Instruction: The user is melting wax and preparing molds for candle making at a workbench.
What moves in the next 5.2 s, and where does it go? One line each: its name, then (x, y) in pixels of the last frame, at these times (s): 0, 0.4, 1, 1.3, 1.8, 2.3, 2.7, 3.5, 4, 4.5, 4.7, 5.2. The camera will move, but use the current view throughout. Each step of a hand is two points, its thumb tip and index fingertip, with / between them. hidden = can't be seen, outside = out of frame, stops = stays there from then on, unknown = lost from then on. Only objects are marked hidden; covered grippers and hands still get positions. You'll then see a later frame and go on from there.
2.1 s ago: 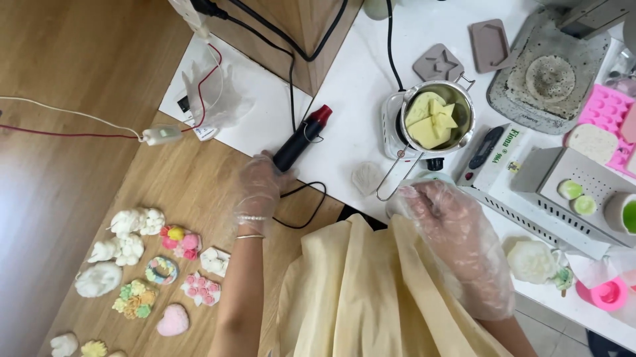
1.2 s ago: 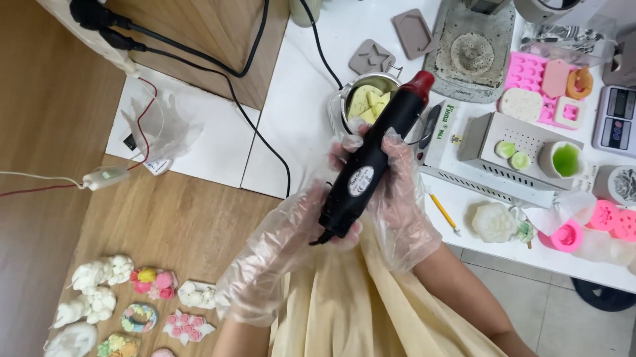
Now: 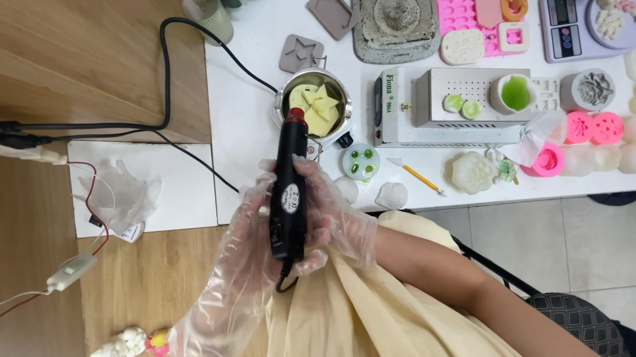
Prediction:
black heat gun with red nozzle: (290, 186) (290, 185) (290, 178) (279, 174) (278, 158) (269, 150) (269, 147) (267, 110) (250, 122) (270, 126) (271, 130) (292, 118)
yellow craft knife: (418, 177) (418, 177) (418, 177) (418, 177) (418, 177) (418, 177) (410, 176) (419, 173) (411, 176) (403, 177) stops
left hand: (263, 186)/(308, 213) (265, 173)/(297, 187) (296, 184)/(287, 147) (270, 150)/(280, 135) (306, 148)/(275, 131) (305, 135)/(268, 122) (307, 130)/(277, 119) (304, 108)/(273, 89) (293, 117)/(260, 100) (303, 124)/(275, 110) (291, 128)/(271, 118) (311, 117)/(292, 110)
right hand: (295, 159)/(272, 167) (300, 154)/(291, 169) (309, 143)/(298, 155) (311, 152)/(289, 168) (381, 185)/(364, 187) (440, 196)/(445, 185) (433, 188)/(433, 181) (428, 197)/(431, 188) (427, 188)/(429, 188) (506, 189)/(508, 187) (515, 187)/(521, 187) (499, 178)/(506, 184)

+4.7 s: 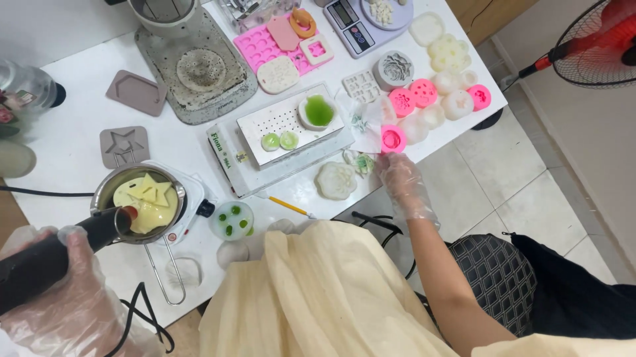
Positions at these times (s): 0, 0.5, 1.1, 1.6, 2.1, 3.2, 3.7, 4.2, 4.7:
black heat gun with red nozzle: (55, 258) (62, 240) (17, 251) (36, 240) (28, 243) (19, 249) (8, 260) (13, 257) (16, 252)
long gold spoon: hidden hidden (389, 145) (210, 188) (179, 196) (172, 185) (176, 201) (177, 187) (169, 193)
left hand: (82, 241)/(51, 244) (88, 226)/(59, 230) (72, 214)/(26, 222) (77, 213)/(36, 216) (73, 219)/(29, 215) (61, 222)/(17, 224) (50, 229)/(8, 234) (57, 226)/(9, 233) (61, 226)/(14, 232)
right hand: (380, 160)/(386, 157) (370, 156)/(378, 158) (412, 154)/(412, 153) (254, 200)/(255, 192) (211, 200)/(208, 195) (207, 193)/(202, 188) (207, 197)/(200, 193) (209, 189)/(202, 180) (201, 199)/(196, 195)

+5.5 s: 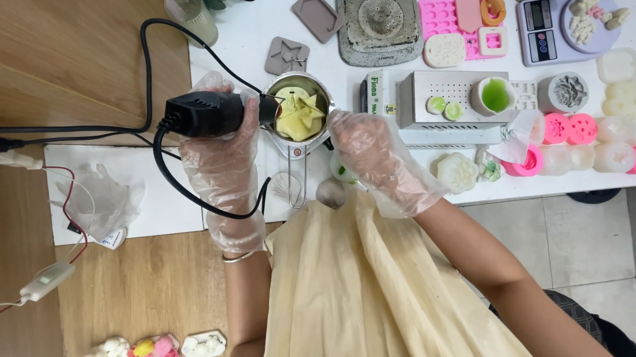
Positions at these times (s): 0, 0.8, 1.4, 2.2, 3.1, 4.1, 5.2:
long gold spoon: (324, 113) (312, 123) (319, 127) (319, 123) (321, 129) (330, 129) (333, 135)
steel melting pot with yellow wax: (297, 109) (297, 109) (297, 109) (297, 109) (309, 104) (298, 106) (300, 102)
right hand: (344, 129)/(341, 127) (331, 144)/(329, 140) (333, 149)/(338, 149) (328, 140)/(330, 142) (328, 144)/(331, 148) (339, 144)/(342, 147) (342, 149)/(346, 151)

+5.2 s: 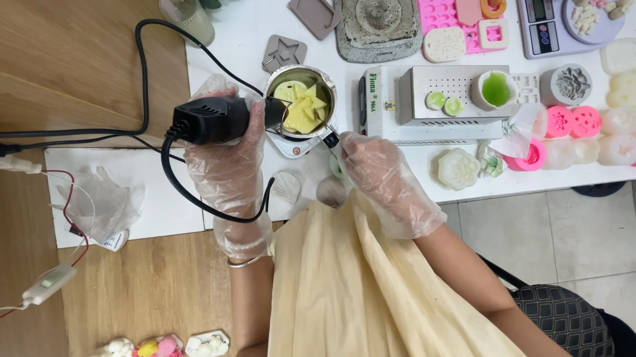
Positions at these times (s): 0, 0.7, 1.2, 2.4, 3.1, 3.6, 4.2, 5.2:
black heat gun with red nozzle: (224, 118) (221, 121) (225, 120) (213, 103) (227, 99) (234, 99) stops
long gold spoon: (335, 134) (344, 126) (345, 123) (352, 124) (351, 126) (346, 138) (322, 140) (321, 134)
left hand: (263, 108)/(223, 94) (261, 109)/(223, 95) (264, 109)/(225, 95) (255, 88)/(208, 75) (268, 89)/(225, 74) (272, 90)/(234, 74) stops
right hand: (344, 147)/(348, 150) (359, 138)/(356, 130) (358, 136)/(356, 126) (368, 142)/(366, 130) (365, 147)/(365, 133) (361, 152)/(355, 137) (333, 155)/(330, 141) (332, 140)/(344, 145)

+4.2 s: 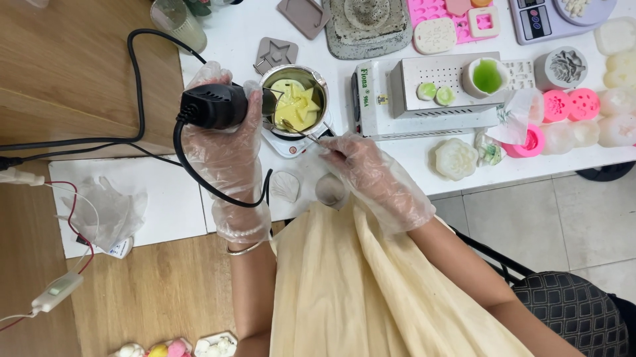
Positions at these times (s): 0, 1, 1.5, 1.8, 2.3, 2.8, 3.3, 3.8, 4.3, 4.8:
long gold spoon: (314, 140) (313, 134) (335, 111) (325, 110) (332, 104) (330, 101) (319, 113) (307, 113) (313, 125) (319, 121)
right hand: (325, 154)/(322, 140) (325, 139)/(337, 144) (341, 125)/(345, 128) (331, 121)/(337, 123) (340, 104)/(344, 109) (339, 111)/(343, 109) (327, 117)/(335, 120) (320, 133)/(322, 130) (322, 136)/(330, 139) (323, 129)/(335, 135)

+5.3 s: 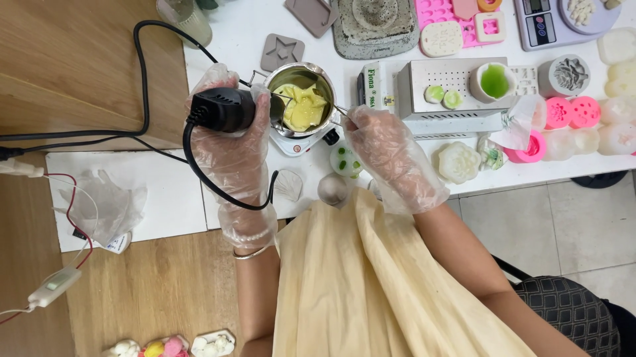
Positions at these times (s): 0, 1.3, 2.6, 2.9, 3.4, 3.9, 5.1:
black heat gun with red nozzle: (231, 109) (232, 107) (229, 108) (231, 110) (222, 114) (219, 117) (232, 110)
long gold spoon: (342, 113) (334, 120) (329, 112) (333, 114) (324, 120) (338, 105) (347, 110)
left hand: (269, 96)/(229, 83) (271, 98)/(230, 84) (269, 98)/(228, 86) (269, 99)/(228, 83) (255, 102)/(210, 88) (253, 105)/(208, 92) (268, 101)/(226, 83)
right hand: (347, 123)/(352, 125) (339, 133)/(346, 124) (340, 119)/(344, 120) (342, 119)/(346, 121) (332, 134)/(335, 132) (349, 93)/(347, 107) (355, 113)/(355, 124)

